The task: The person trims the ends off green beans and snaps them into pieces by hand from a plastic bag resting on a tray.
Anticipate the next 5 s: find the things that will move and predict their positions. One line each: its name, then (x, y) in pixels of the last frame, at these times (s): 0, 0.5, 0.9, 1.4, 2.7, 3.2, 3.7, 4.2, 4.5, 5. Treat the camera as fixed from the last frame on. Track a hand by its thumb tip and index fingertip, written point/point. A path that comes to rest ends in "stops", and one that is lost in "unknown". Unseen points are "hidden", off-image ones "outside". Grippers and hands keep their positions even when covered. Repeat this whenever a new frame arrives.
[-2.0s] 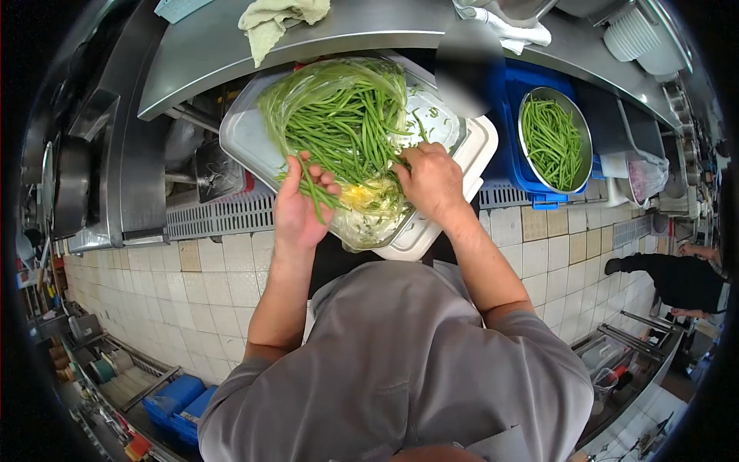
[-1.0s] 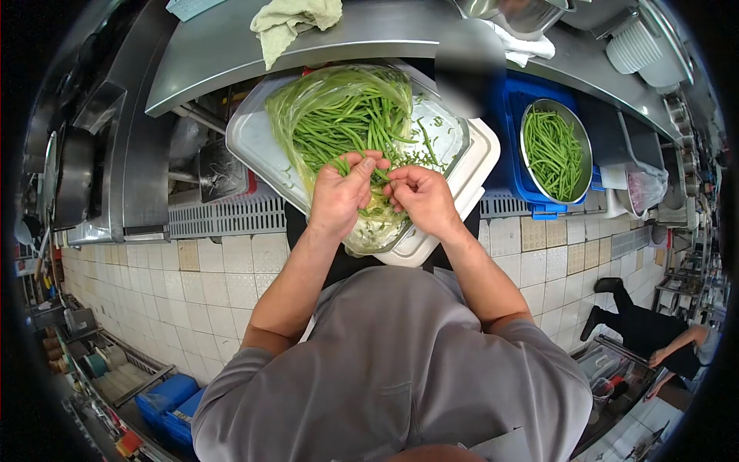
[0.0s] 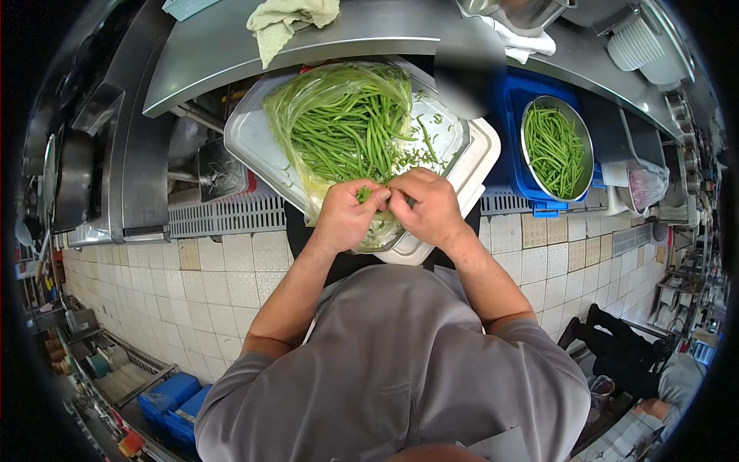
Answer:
bunch of green beans: (367, 195) (331, 192) (330, 177) (372, 179) (356, 182) (331, 191) (356, 167) (345, 166) (360, 170) (370, 183)
left hand: (385, 194)/(387, 198) (336, 169)/(343, 171) (355, 171)/(357, 170) (374, 180)/(380, 167) (344, 152)/(354, 154) (320, 157)/(333, 156) (373, 159)/(376, 155) (360, 152)/(364, 148) (351, 148)/(361, 144) (383, 181)/(385, 171)
right hand: (396, 191)/(394, 189) (377, 203)/(386, 201) (379, 166)/(388, 166) (401, 176)/(402, 175) (371, 205)/(366, 204) (381, 165)/(391, 159) (386, 181)/(381, 178) (394, 183)/(384, 178) (392, 182)/(384, 182) (398, 177)/(394, 166)

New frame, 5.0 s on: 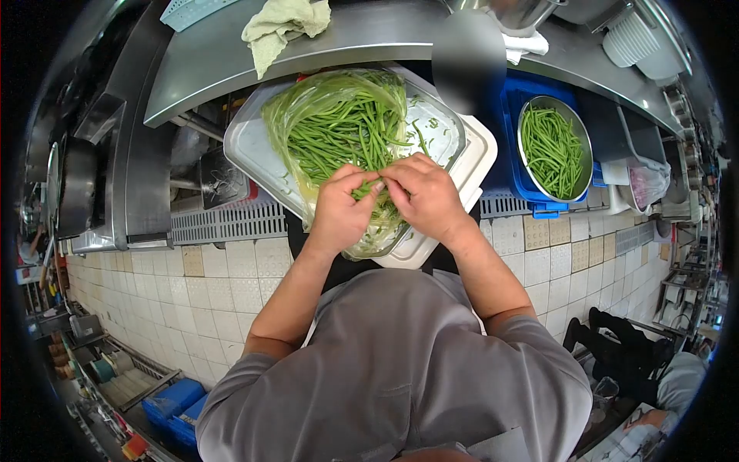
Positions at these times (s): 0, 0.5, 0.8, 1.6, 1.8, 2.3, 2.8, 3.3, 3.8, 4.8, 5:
bunch of green beans: (365, 188) (353, 187) (334, 204) (337, 178) (343, 172) (347, 175) (347, 177) (371, 195) (381, 186) (595, 149) (574, 153)
left hand: (378, 187)/(379, 177) (356, 171)/(365, 173) (327, 165)/(338, 167) (327, 150)/(339, 146) (329, 149)/(341, 147) (325, 150)/(342, 149) (369, 170)/(375, 155) (389, 190)/(387, 187) (367, 160)/(375, 163) unknown
right hand: (391, 182)/(387, 172) (384, 179)/(392, 173) (378, 163)/(385, 162) (382, 187)/(374, 183) (383, 185)/(374, 182) (382, 191)/(373, 186) (403, 183)/(400, 173) (401, 190)/(398, 184) (388, 197)/(387, 167) (595, 159)/(598, 150) (577, 162)/(579, 153)

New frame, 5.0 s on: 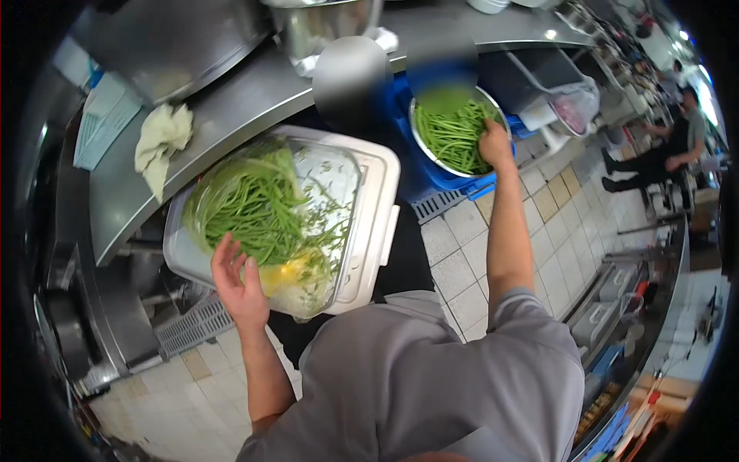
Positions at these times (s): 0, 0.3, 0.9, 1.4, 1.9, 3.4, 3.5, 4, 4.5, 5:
bunch of green beans: hidden hidden (282, 208) (266, 255) (281, 248) (265, 237) (261, 235) (275, 239) (264, 242) (263, 239)
left hand: (252, 257)/(227, 235) (250, 265)/(243, 252) (264, 266)/(257, 254) (263, 248)/(270, 234) (281, 241)/(285, 228) (253, 235)/(252, 226) (247, 233)/(245, 224) (260, 234)/(263, 225) (253, 233)/(257, 225) (253, 234)/(253, 224)
right hand: (487, 129)/(487, 118) (445, 136)/(446, 124) (293, 218)/(301, 212) (289, 275)/(280, 251) (278, 232)/(277, 223) (296, 213)/(291, 214) (294, 211)/(289, 214) (292, 220)/(291, 223) (316, 206)/(308, 196) (297, 237)/(296, 234)

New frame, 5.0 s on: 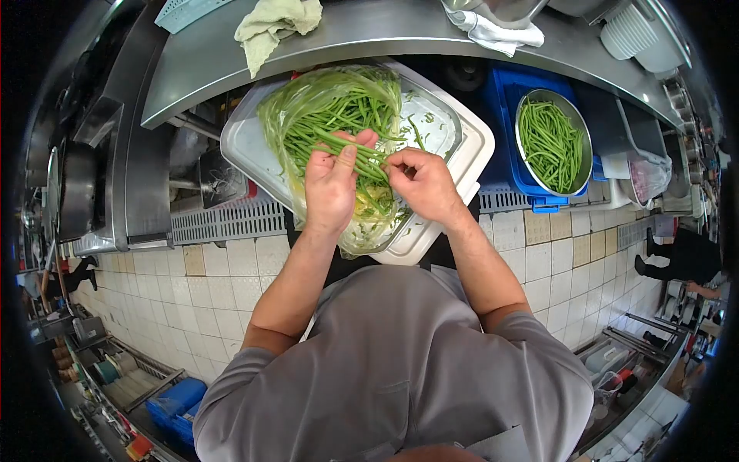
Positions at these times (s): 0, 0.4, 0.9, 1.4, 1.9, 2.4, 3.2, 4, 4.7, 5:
bunch of green beans: (353, 156) (366, 163) (333, 153) (337, 154) (339, 153) (342, 150) (368, 180) (382, 180) stops
left hand: (350, 146)/(353, 136) (362, 158)/(364, 149) (323, 146)/(321, 136) (317, 143)/(320, 136) (323, 142)/(330, 133) (329, 140)/(329, 132) (371, 167)/(377, 161) (384, 180)/(391, 189) (379, 186)/(381, 180) (376, 180)/(379, 171)
right hand: (388, 169)/(386, 166) (396, 150)/(385, 153) (393, 174)/(390, 165) (393, 164)/(387, 153) (391, 172)/(384, 168) (376, 171)/(369, 173) (404, 156)/(394, 155) (411, 156)/(403, 161) (388, 174)/(388, 170) (387, 158)/(388, 159)

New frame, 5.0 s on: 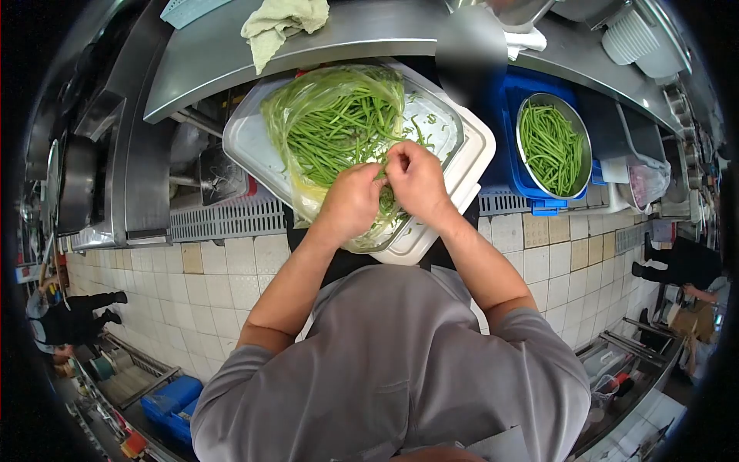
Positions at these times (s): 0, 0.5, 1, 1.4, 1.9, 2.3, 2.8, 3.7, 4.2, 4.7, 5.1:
bunch of green beans: (383, 179) (385, 181) (387, 171) (388, 175) (386, 168) (395, 177) (381, 158) hidden hidden hidden hidden
left hand: (379, 179)/(381, 170) (376, 181)/(381, 168) (382, 177)/(382, 170) (381, 179)/(385, 167) (379, 176)/(378, 169) (385, 184)/(390, 172) (373, 153)/(377, 139) (326, 166)/(333, 154) (307, 114)/(309, 80) (326, 141)/(328, 111) (302, 161)/(306, 145)
right hand: (390, 158)/(391, 158) (396, 179)/(395, 176) (410, 155)/(410, 154) (399, 163)/(401, 159) (404, 153)/(398, 152) (400, 158)/(402, 169) (376, 184)/(367, 163) (542, 147)/(544, 139) (335, 124)/(328, 87) (359, 132)/(348, 110) (407, 168)/(396, 161)

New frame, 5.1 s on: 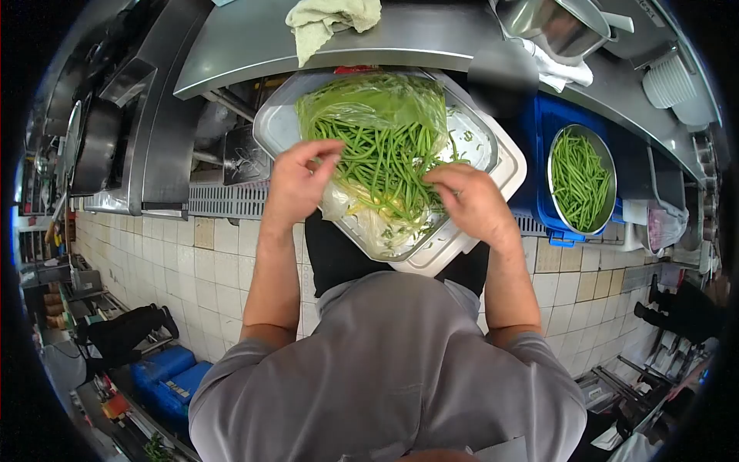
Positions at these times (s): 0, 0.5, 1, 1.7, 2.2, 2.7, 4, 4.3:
small bunch of green beans: hidden (421, 162) (391, 177) (404, 194) (404, 212) (405, 208) (409, 208) (415, 209)
left hand: (336, 163)/(342, 147) (378, 166)/(376, 145) (376, 166)/(388, 164) (395, 184)/(404, 176) (406, 199)/(416, 201) (404, 196)/(417, 198) (408, 205)/(403, 204) (408, 208)/(403, 205)
right hand: (441, 187)/(431, 178) (431, 177)/(436, 176) (405, 197)/(409, 188) (414, 196)/(415, 186) (419, 191)/(415, 182) (423, 187)/(418, 180) (415, 200)/(412, 192) (423, 201)/(419, 193)

